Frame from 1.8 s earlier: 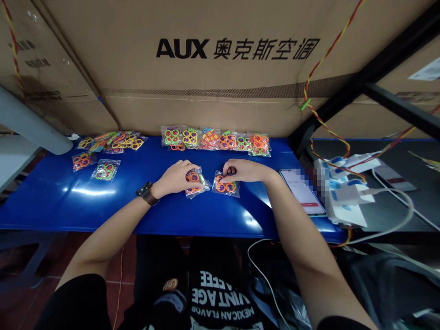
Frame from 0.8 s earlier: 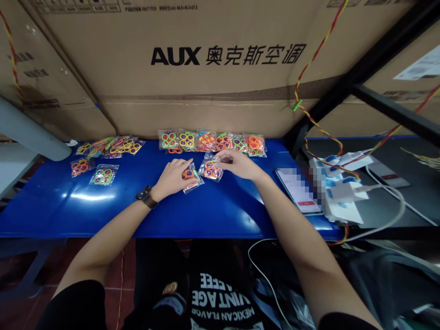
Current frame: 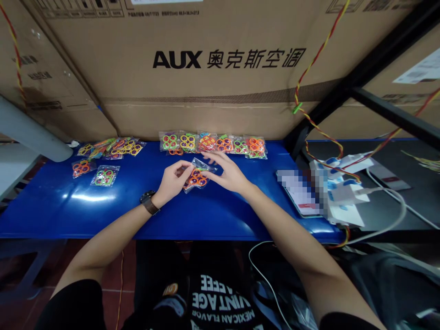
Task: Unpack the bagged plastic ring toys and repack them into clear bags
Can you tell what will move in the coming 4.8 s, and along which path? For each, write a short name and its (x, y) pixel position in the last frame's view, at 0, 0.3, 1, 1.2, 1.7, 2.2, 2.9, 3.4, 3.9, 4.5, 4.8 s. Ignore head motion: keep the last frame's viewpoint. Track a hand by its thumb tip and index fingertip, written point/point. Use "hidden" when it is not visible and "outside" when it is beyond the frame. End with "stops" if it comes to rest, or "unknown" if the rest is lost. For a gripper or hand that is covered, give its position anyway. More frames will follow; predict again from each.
orange plastic ring toy: (202, 183) (197, 188) (195, 192) (195, 190) (195, 180) (193, 174) (190, 166) (192, 165) (192, 168) stops
clear plastic bag: (203, 167) (200, 185) (197, 190) (197, 189) (195, 178) (198, 174) (195, 165) (197, 166) (195, 167) stops
left hand: (194, 167)/(194, 170) (196, 173)/(196, 177) (198, 177)/(197, 181) (200, 176)/(198, 181) (196, 169)/(195, 169) (198, 175)/(198, 168) (196, 168)/(188, 155) (194, 168)/(187, 157) (195, 168)/(189, 164) (196, 170)/(191, 164) (198, 172)/(195, 163)
right hand: (203, 174)/(199, 156) (205, 174)/(196, 162) (201, 180)/(200, 178) (202, 178)/(204, 178) (208, 161)/(209, 164) (201, 173)/(204, 176) (209, 168)/(210, 172) (214, 167)/(215, 171) (210, 166)/(213, 162) (205, 169)/(203, 170) (202, 172)/(200, 172)

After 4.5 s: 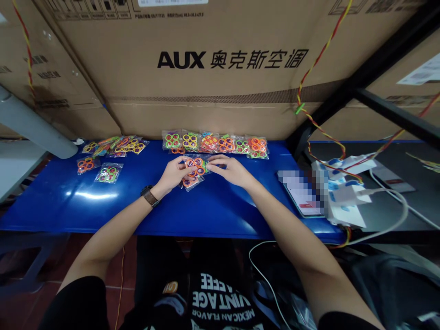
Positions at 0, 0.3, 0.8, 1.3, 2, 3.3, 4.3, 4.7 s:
orange plastic ring toy: (196, 167) (197, 165) (205, 166) (224, 183) (222, 196) (222, 196) (223, 191) (222, 191)
clear plastic bag: (196, 166) (195, 165) (196, 166) (189, 158) (193, 156) (225, 167) (227, 164) (227, 164)
left hand: (198, 168)/(193, 162) (200, 170)/(197, 161) (194, 162)/(197, 168) (177, 153)/(180, 154) (190, 159)/(183, 159) (217, 205)/(221, 191) (214, 194)/(218, 192) (209, 191)/(215, 190)
right hand: (207, 167)/(205, 168) (204, 170)/(202, 170) (209, 166)/(208, 168) (225, 181)/(232, 184) (222, 184)/(218, 185) (228, 170)/(229, 170) (224, 184)/(226, 186) (229, 186)/(228, 185)

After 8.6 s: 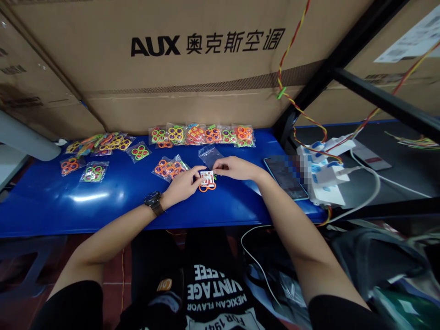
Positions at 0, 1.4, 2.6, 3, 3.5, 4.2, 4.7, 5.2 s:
bagged green ring toy: (140, 152) (140, 152) (143, 151) (132, 137) (154, 133) (161, 134) stops
left hand: (204, 179)/(206, 169) (179, 175)/(176, 167) (146, 155)/(146, 146) (138, 144)/(137, 132) (149, 138)/(156, 130) (168, 142)/(164, 129) (172, 146)/(168, 128) (194, 146)/(200, 129)
right hand: (212, 172)/(214, 174) (204, 163)/(203, 163) (194, 168)/(197, 169) (195, 169)/(196, 169) (195, 169)/(197, 169) (196, 168)/(197, 168) (195, 165)/(197, 168) (197, 162)/(207, 169)

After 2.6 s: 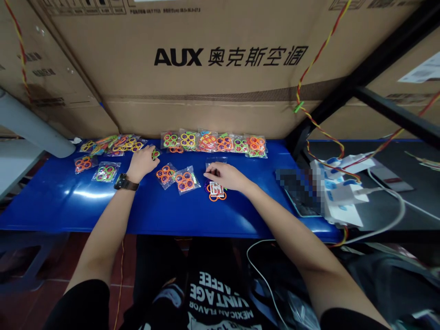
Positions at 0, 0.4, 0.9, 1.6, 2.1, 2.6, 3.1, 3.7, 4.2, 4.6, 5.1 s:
bagged green ring toy: (154, 154) (146, 139) (167, 137) (174, 138) stops
left hand: (157, 158)/(157, 148) (151, 147)/(151, 135) (161, 141)/(168, 134) (180, 147)/(177, 133) (184, 150)/(181, 133) (205, 152)/(213, 136) (206, 147)/(211, 134) (196, 177)/(191, 168) (197, 185)/(193, 177) (200, 179)/(198, 172) (197, 171)/(193, 167)
right hand: (205, 175)/(207, 175) (205, 175)/(207, 175) (206, 175)/(207, 175) (207, 175)/(207, 175) (206, 172)/(208, 174) (208, 168)/(217, 176) (204, 184)/(218, 181) (209, 195)/(219, 186) (212, 198)/(221, 187) (208, 169)/(204, 161) (205, 174)/(204, 174)

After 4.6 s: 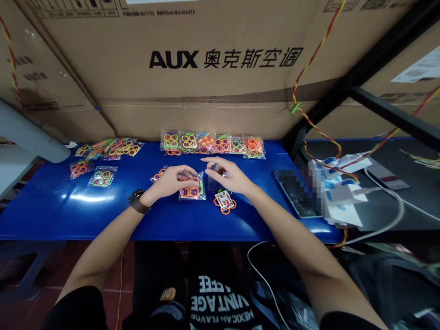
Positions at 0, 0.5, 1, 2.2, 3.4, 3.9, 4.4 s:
orange plastic ring toy: (190, 188) (190, 184) (188, 177) (189, 172) (194, 171) (198, 171) (199, 172)
clear plastic bag: (192, 187) (191, 184) (190, 177) (194, 172) stops
left hand: (199, 183)/(197, 176) (196, 174)/(191, 170) (189, 165)/(188, 166) (189, 166)/(190, 151) (198, 176)/(196, 160) (193, 168)/(192, 157) (190, 165)/(189, 165)
right hand: (207, 172)/(202, 164) (204, 178)/(203, 178) (204, 177)/(203, 177) (208, 173)/(207, 169) (202, 175)/(199, 175) (205, 174)/(204, 173) (205, 173)/(205, 172)

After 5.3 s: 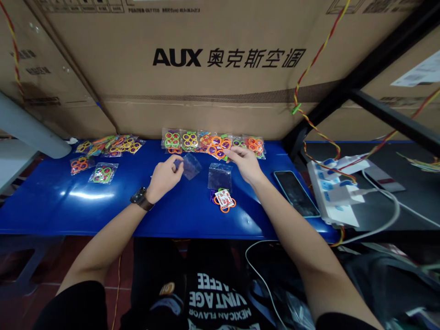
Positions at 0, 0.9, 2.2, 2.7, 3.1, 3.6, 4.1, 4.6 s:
orange plastic ring toy: (219, 148) (220, 146) (211, 159) (202, 164) (196, 184) (196, 194) stops
clear plastic bag: (190, 166) (197, 175) stops
small printed paper card: (214, 150) (212, 149) (205, 160) (190, 162) (176, 152) (184, 171) (190, 198) (194, 199)
left hand: (183, 165)/(183, 162) (195, 184)/(199, 180) (199, 164)/(202, 161) (185, 161)/(184, 164) (178, 157)/(173, 158) (183, 175)/(180, 179) (195, 202)/(187, 199) (190, 203)/(184, 203)
right hand: (222, 151)/(225, 156) (221, 151)/(224, 158) (213, 162)/(213, 164) (205, 168)/(206, 172) (201, 185)/(201, 187) (200, 192)/(200, 194) (199, 192)/(194, 189) (203, 182)/(201, 184)

